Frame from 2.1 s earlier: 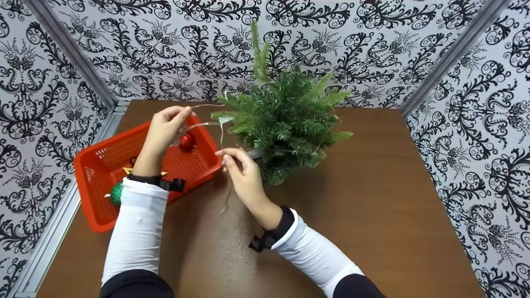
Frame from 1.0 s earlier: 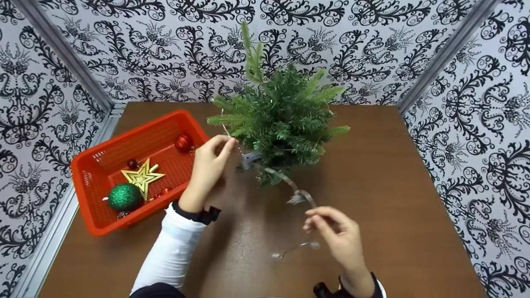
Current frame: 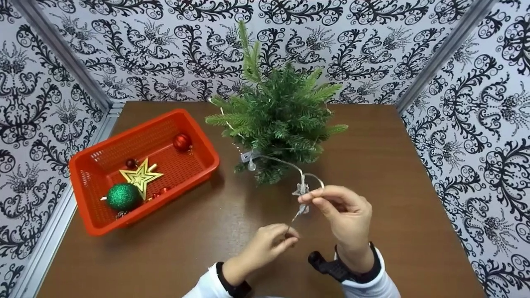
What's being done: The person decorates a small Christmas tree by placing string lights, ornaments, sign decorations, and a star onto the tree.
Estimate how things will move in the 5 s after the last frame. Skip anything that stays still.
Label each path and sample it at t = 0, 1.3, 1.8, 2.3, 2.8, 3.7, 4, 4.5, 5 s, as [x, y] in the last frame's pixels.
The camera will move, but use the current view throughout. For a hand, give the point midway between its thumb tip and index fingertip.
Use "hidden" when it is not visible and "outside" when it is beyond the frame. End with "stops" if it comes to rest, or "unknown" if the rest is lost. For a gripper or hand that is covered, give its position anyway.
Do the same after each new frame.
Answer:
string of fairy lights: [290, 166] [311, 146] [303, 138] [302, 131] [300, 128] [284, 115] stops
left hand: [300, 241] [252, 173] [241, 117] [234, 53] [226, 15] [216, 73] [220, 52] [231, 53] [232, 52]
right hand: [318, 198] [365, 145] [350, 122] [338, 104] [326, 90] [313, 103] stops

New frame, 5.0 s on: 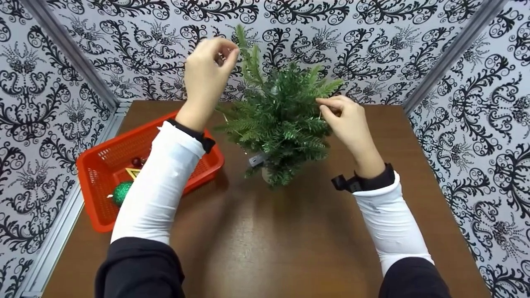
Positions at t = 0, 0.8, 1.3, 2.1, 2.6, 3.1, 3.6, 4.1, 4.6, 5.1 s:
string of fairy lights: [290, 114] [290, 117] [286, 120] [285, 121] [281, 124] stops
left hand: [237, 52] [237, 85] [245, 88] [246, 100] [227, 94] [176, 93] [192, 125] [197, 146] [190, 155] [197, 170]
right hand: [321, 105] [322, 108] [318, 109] [325, 117] [324, 120] stops

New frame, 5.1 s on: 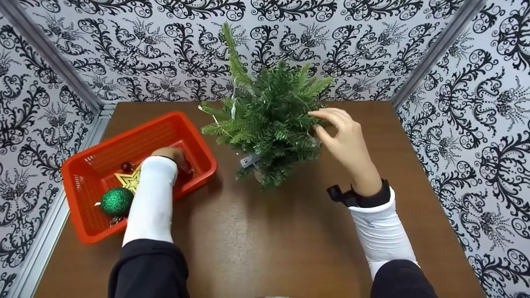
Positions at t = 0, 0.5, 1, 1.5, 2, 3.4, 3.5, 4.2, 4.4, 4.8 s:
red ribbed ball ornament: hidden [169, 134] [159, 131] [225, 185] [250, 203] [269, 215] [271, 216] [275, 206] stops
left hand: [188, 172] [178, 139] [167, 128] [234, 183] [258, 202] [276, 212] [277, 213] [275, 202] [275, 200] [273, 198]
right hand: [314, 121] [314, 120] [314, 120] [316, 119] [305, 177] [292, 209] [293, 205] [276, 181] [279, 179] [281, 177]

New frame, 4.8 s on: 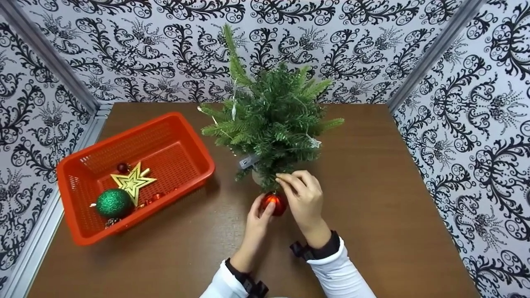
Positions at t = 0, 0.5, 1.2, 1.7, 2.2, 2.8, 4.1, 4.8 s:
red pointed finial ornament: [156, 197] [156, 197] [156, 197] [156, 197] [156, 197] hidden [175, 181] [186, 171]
left hand: [271, 200] [275, 202] [269, 201] [261, 200] [194, 172] [176, 174] [177, 188] [187, 175]
right hand: [279, 178] [278, 192] stops

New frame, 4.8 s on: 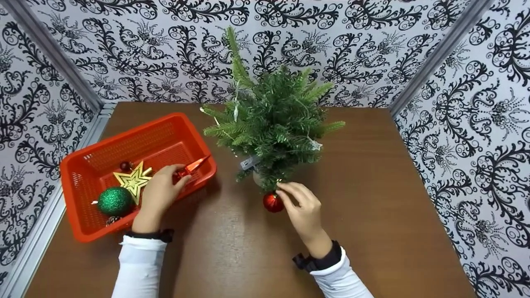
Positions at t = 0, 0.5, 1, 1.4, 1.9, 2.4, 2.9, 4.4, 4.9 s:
red pointed finial ornament: [187, 171] [199, 181] [217, 200] [251, 217] [266, 220] [262, 212] [262, 212] [247, 212] [249, 214]
left hand: [188, 174] [202, 184] [218, 201] [250, 216] [267, 217] [236, 211] [251, 212] [242, 209] [246, 211]
right hand: [279, 191] [279, 192] [287, 198] [275, 219] [272, 224] [277, 220] [277, 222] [282, 168] [292, 195]

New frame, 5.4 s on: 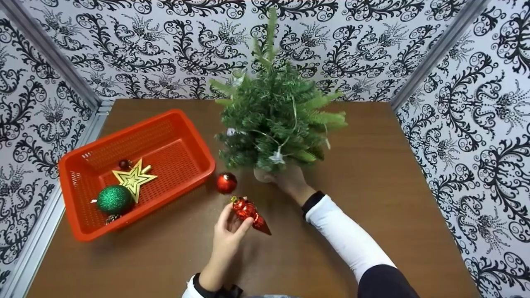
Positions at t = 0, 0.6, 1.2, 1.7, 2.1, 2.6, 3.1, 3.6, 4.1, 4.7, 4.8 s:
red pointed finial ornament: [249, 214] [255, 217] [262, 217] [263, 221] [263, 222] [267, 221] [274, 214] [255, 196] [250, 188] stops
left hand: [249, 212] [257, 216] [266, 218] [272, 220] [272, 222] [274, 223] [279, 215] [260, 199] [255, 190] stops
right hand: [270, 177] [265, 177] [283, 191] [269, 212] [274, 215] [277, 210] [282, 198] [260, 175] [262, 171] stops

